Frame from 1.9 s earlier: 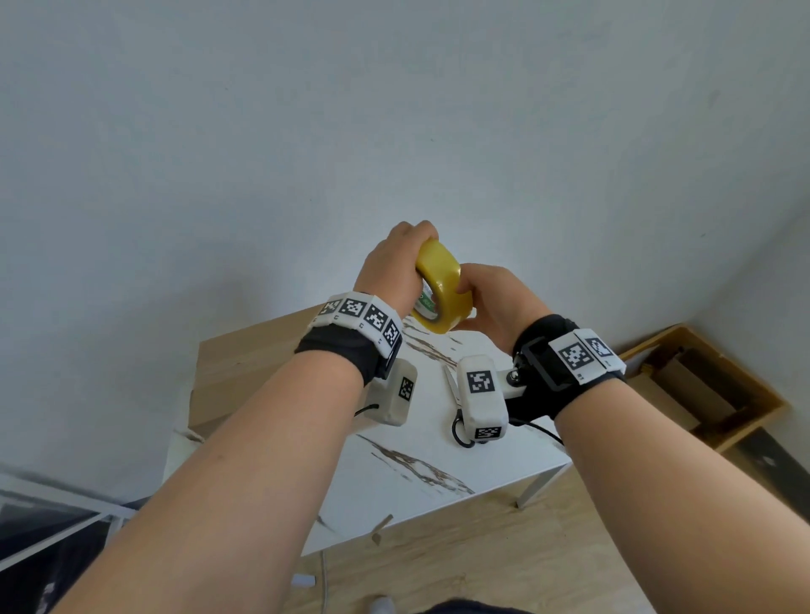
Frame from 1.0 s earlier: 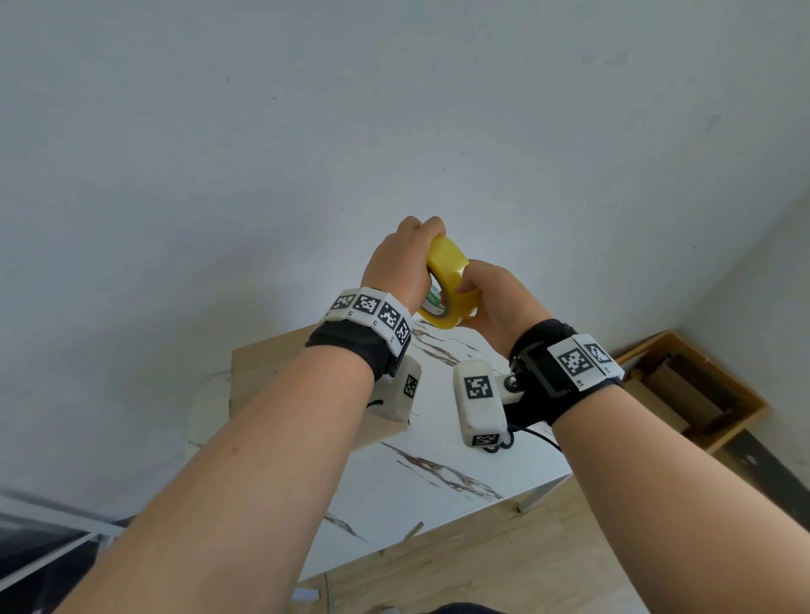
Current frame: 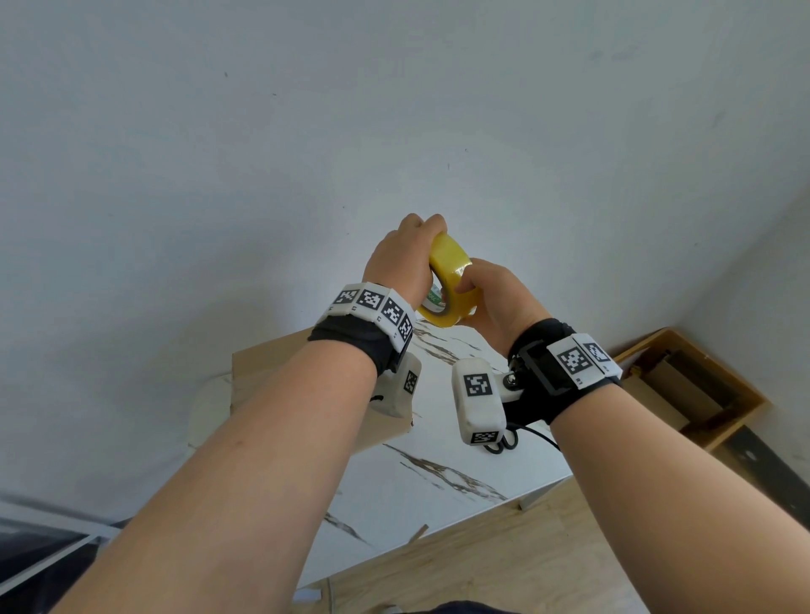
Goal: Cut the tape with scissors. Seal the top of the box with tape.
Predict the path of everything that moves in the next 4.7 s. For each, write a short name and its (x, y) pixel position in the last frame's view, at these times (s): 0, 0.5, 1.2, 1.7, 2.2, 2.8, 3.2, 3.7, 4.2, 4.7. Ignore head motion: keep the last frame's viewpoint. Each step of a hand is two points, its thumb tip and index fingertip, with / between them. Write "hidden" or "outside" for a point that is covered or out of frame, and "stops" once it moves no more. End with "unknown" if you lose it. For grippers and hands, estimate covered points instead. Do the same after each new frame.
yellow tape roll: (447, 280) (448, 274) (436, 283) (437, 293) (439, 294) (436, 299) (440, 302) (448, 287) (499, 333) (497, 397)
left hand: (412, 255)/(438, 235) (412, 252)/(439, 233) (397, 251)/(412, 235) (400, 251)/(404, 245) (393, 253)/(400, 248) (396, 253)/(398, 247) (402, 258)/(405, 254) (412, 258)/(412, 247) (415, 293)/(432, 262) (398, 301)/(402, 288)
right hand: (457, 292)/(458, 285) (458, 284)/(451, 279) (453, 277)/(445, 265) (468, 286)/(465, 295) (471, 284)/(470, 288) (459, 283)/(463, 299) (465, 290)/(463, 300) (492, 280)/(479, 266) (478, 338)/(483, 334) (484, 423)/(487, 424)

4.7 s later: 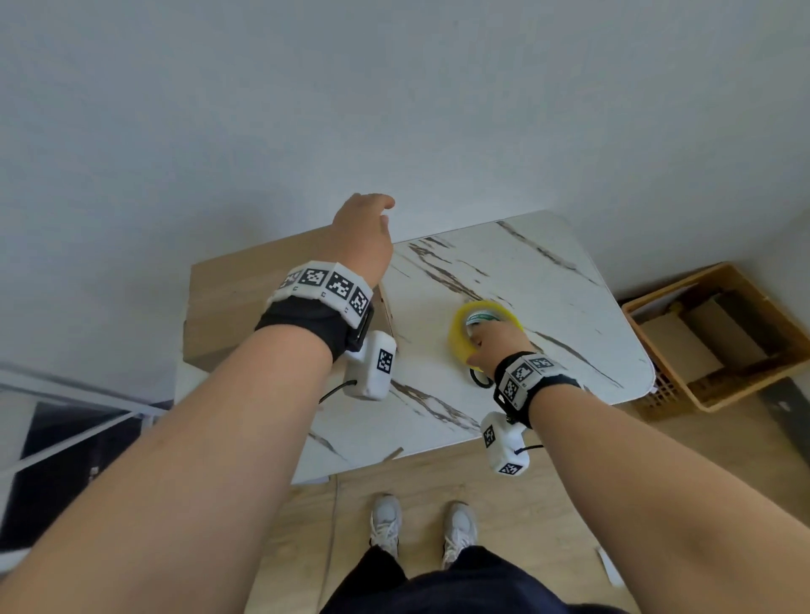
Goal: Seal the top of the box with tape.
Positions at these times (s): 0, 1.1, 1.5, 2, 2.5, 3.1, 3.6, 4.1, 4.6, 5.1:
yellow tape roll: (482, 333) hidden hidden hidden (382, 373) (382, 373) (462, 337) (449, 312) (372, 300) (434, 364)
brown cardboard box: (272, 304) (244, 298) (242, 299) (242, 306) (258, 295) (255, 294) (277, 290) stops
left hand: (376, 212)/(386, 196) (340, 249)/(336, 223) (339, 251)/(333, 224) (300, 260)/(308, 221) (237, 276)/(214, 270) (330, 253)/(323, 216) (351, 276)/(350, 242) (359, 257)/(362, 230) (432, 203)/(424, 186) (414, 205)/(425, 213)
right hand: (474, 356)/(478, 358) (386, 262)/(393, 250) (377, 263)/(394, 251) (363, 254)/(355, 265) (364, 233)/(370, 224) (445, 266)/(438, 259) (481, 363)/(474, 353) (485, 308)/(475, 306) (464, 233)/(447, 228) (456, 244)/(454, 259)

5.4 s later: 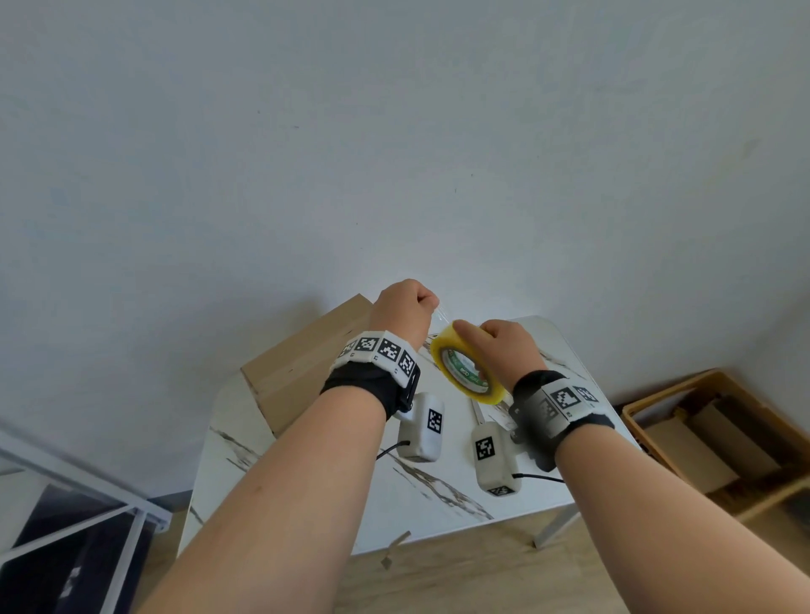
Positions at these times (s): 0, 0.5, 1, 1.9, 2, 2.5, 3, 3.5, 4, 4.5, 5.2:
yellow tape roll: (466, 365) (488, 388) (413, 337) (374, 333) (375, 333) (378, 337) (379, 345) (380, 349) (384, 354) (387, 359) (390, 361)
left hand: (427, 290)/(431, 296) (398, 279)/(409, 289) (348, 278)/(342, 287) (343, 291)/(335, 288) (339, 295)/(332, 292) (346, 298)/(337, 299) (338, 293)/(347, 290) (361, 300)/(370, 304) (359, 301)/(368, 304) (373, 308)/(365, 311) (366, 311)/(358, 311)
right hand: (459, 323)/(480, 350) (460, 337)/(477, 367) (425, 315)/(446, 341) (413, 332)/(427, 345) (412, 332)/(426, 346) (410, 335)/(425, 351) (407, 333)/(426, 357) (407, 335)/(423, 360) (398, 329)/(400, 317) (391, 334)/(383, 325) (392, 338)/(399, 360)

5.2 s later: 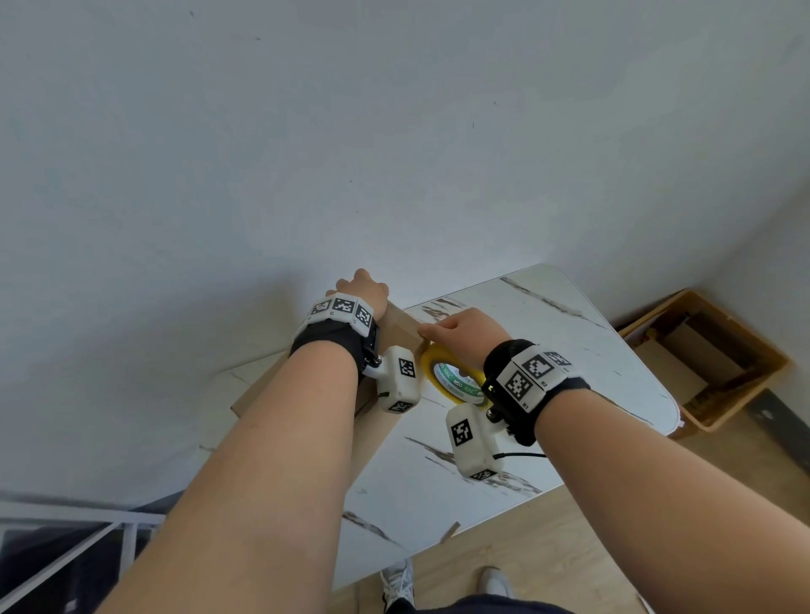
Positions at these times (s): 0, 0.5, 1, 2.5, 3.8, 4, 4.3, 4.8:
yellow tape roll: (454, 373) (476, 365) (498, 341) (502, 326) stops
brown cardboard box: (351, 392) (359, 403) (392, 395) (424, 426) (437, 430) (439, 432) (440, 434) (443, 427)
black-handled scissors: (522, 421) (522, 421) (522, 421) (522, 421) (512, 329) (507, 356) (500, 379) (476, 355)
left hand: (375, 291)/(361, 290) (419, 318)/(408, 285) (442, 347)/(422, 297) (437, 307)/(384, 290) (420, 300)/(370, 299) (419, 301)/(372, 301) (407, 299)/(377, 300) (405, 298)/(400, 282)
right hand: (420, 325)/(428, 347) (447, 323)/(450, 337) (473, 305)/(472, 314) (525, 383)/(525, 379) (485, 331)/(493, 360) (480, 345)/(492, 389) (484, 364)/(481, 411) (455, 339)/(460, 388)

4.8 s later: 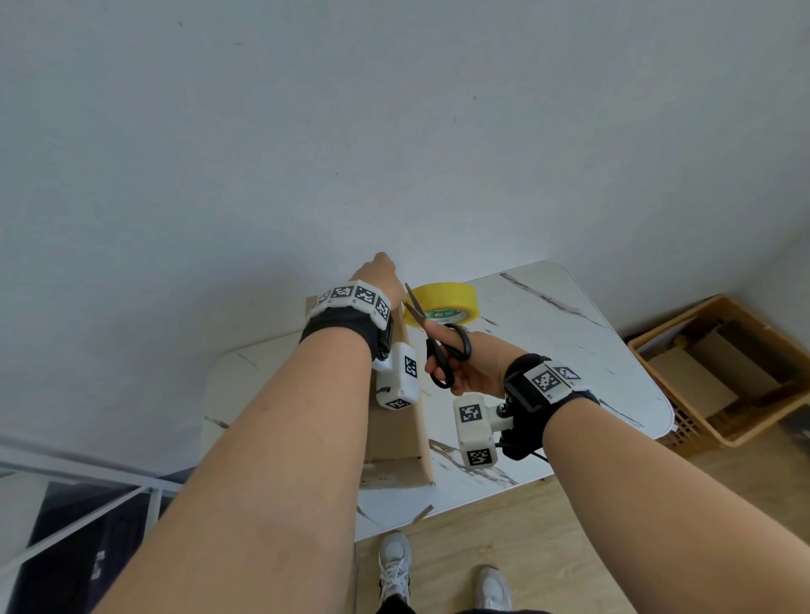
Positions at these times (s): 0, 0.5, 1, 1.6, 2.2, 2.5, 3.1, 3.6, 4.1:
yellow tape roll: (442, 304) (442, 294) (439, 293) (441, 292) (436, 294) (437, 298) (437, 303) (443, 302) (471, 329)
black-handled scissors: (433, 337) (435, 338) (434, 337) (443, 343) (491, 383) (485, 364) (478, 365) (483, 372) (483, 372)
left hand: (384, 285)/(384, 270) (437, 310)/(422, 292) (433, 306)/(417, 292) (428, 303)/(416, 286) (422, 307)/(418, 286) (423, 311)/(424, 290) (422, 314)/(425, 293) (424, 306)/(430, 279) (404, 280)/(422, 272)
right hand: (421, 324)/(426, 371) (418, 319)/(426, 364) (417, 320)/(429, 361) (425, 346)/(448, 373) (491, 398)/(508, 403) (494, 387)/(500, 391) (485, 389)/(493, 392) (444, 319)/(451, 308) (455, 328)/(475, 329)

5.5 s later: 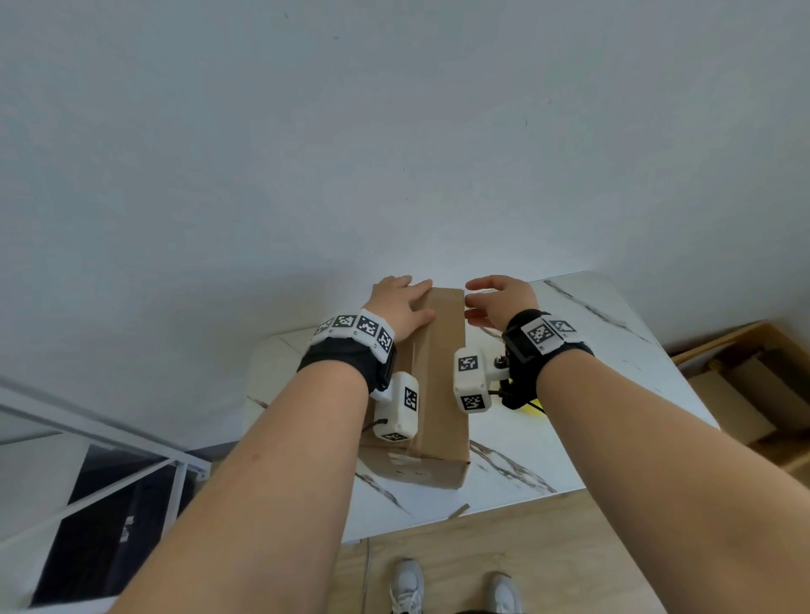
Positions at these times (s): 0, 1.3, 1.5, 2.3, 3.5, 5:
yellow tape roll: (530, 404) (530, 404) (530, 404) (530, 404) (562, 379) (706, 381)
brown cardboard box: (421, 382) (422, 380) (412, 372) (389, 341) (404, 337) (398, 344)
left hand: (433, 309)/(427, 277) (412, 302)/(400, 284) (381, 299)/(358, 308) (334, 315)/(301, 312) (468, 304)/(446, 280) (563, 285)/(533, 278)
right hand: (468, 301)/(465, 291) (448, 306)/(457, 319) (461, 301)/(473, 326) (454, 311)/(451, 305) (558, 399)/(537, 386) (601, 339)/(581, 328)

